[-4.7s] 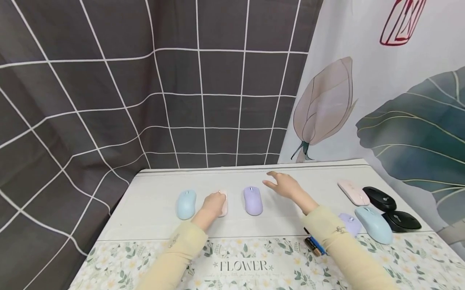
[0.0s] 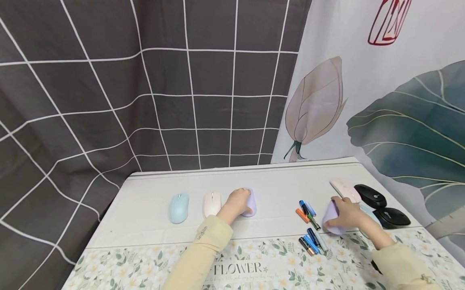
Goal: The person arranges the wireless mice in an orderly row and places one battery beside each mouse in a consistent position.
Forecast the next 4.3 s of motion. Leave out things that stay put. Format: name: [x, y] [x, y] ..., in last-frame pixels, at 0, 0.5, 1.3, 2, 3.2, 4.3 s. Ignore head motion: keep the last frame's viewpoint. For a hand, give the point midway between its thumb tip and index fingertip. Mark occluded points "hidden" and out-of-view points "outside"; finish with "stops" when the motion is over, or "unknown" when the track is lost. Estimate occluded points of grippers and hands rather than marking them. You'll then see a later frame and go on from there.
purple wireless mouse: [333, 218] [318, 207] [289, 200] [276, 200] stops
right hand: [334, 211] [318, 205] [287, 198] [274, 200] [273, 200] [271, 193]

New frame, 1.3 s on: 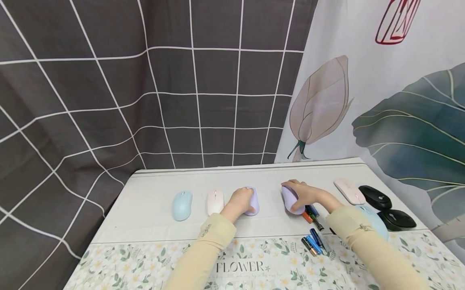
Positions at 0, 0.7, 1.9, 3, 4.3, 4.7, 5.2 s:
purple wireless mouse: [292, 200] [279, 200] stops
left hand: [256, 204] [256, 204] [257, 203] [256, 204] [223, 206] [194, 203] [174, 202]
right hand: [290, 198] [277, 199] [276, 200] [274, 193] [338, 203] [361, 212] [362, 216]

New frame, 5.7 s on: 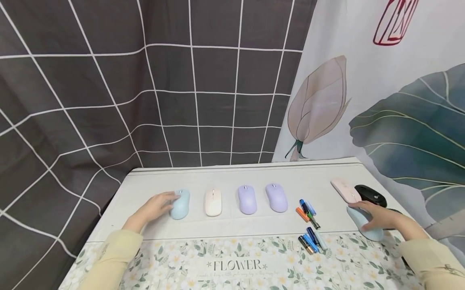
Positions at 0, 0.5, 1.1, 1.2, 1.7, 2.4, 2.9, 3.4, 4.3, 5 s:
light blue wireless mouse: [365, 223] [365, 223] [363, 222] [362, 222] [352, 207] [312, 208] [272, 224] [226, 241] [174, 248] [171, 255]
right hand: [360, 218] [361, 219] [358, 218] [356, 219] [348, 202] [308, 202] [268, 219] [220, 235] [168, 240] [163, 246]

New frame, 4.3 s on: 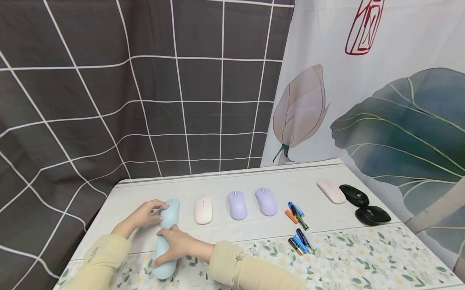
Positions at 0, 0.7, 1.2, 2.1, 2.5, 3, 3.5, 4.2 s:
light blue wireless mouse: [164, 257] [161, 265] [161, 267] [163, 264] stops
left hand: [168, 216] [168, 216] [168, 216] [168, 216] [167, 216] [168, 215] [167, 217] [177, 247]
right hand: [157, 250] [152, 257] [151, 263] [164, 243] [186, 236] [236, 225] [286, 212] [332, 193]

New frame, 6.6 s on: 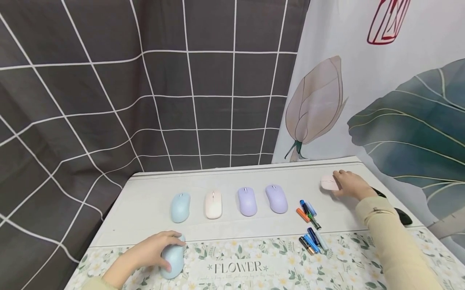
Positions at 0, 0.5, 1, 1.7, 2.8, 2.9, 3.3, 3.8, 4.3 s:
pink wireless mouse: [331, 183] [325, 180] [319, 177] [303, 196] [260, 214] [254, 217] [229, 224] [213, 242] [214, 250]
right hand: [339, 186] [328, 173] [320, 169] [294, 174] [252, 194] [246, 197] [220, 206] [204, 223] [206, 234]

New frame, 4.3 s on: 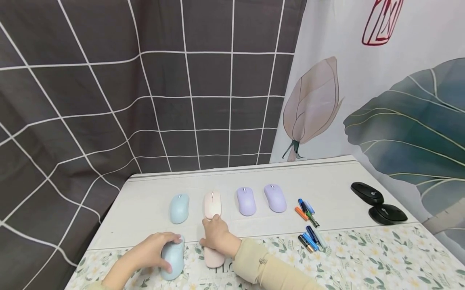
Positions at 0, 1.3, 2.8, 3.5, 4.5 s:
right hand: [206, 234] [215, 234] [317, 213] [357, 190] unknown

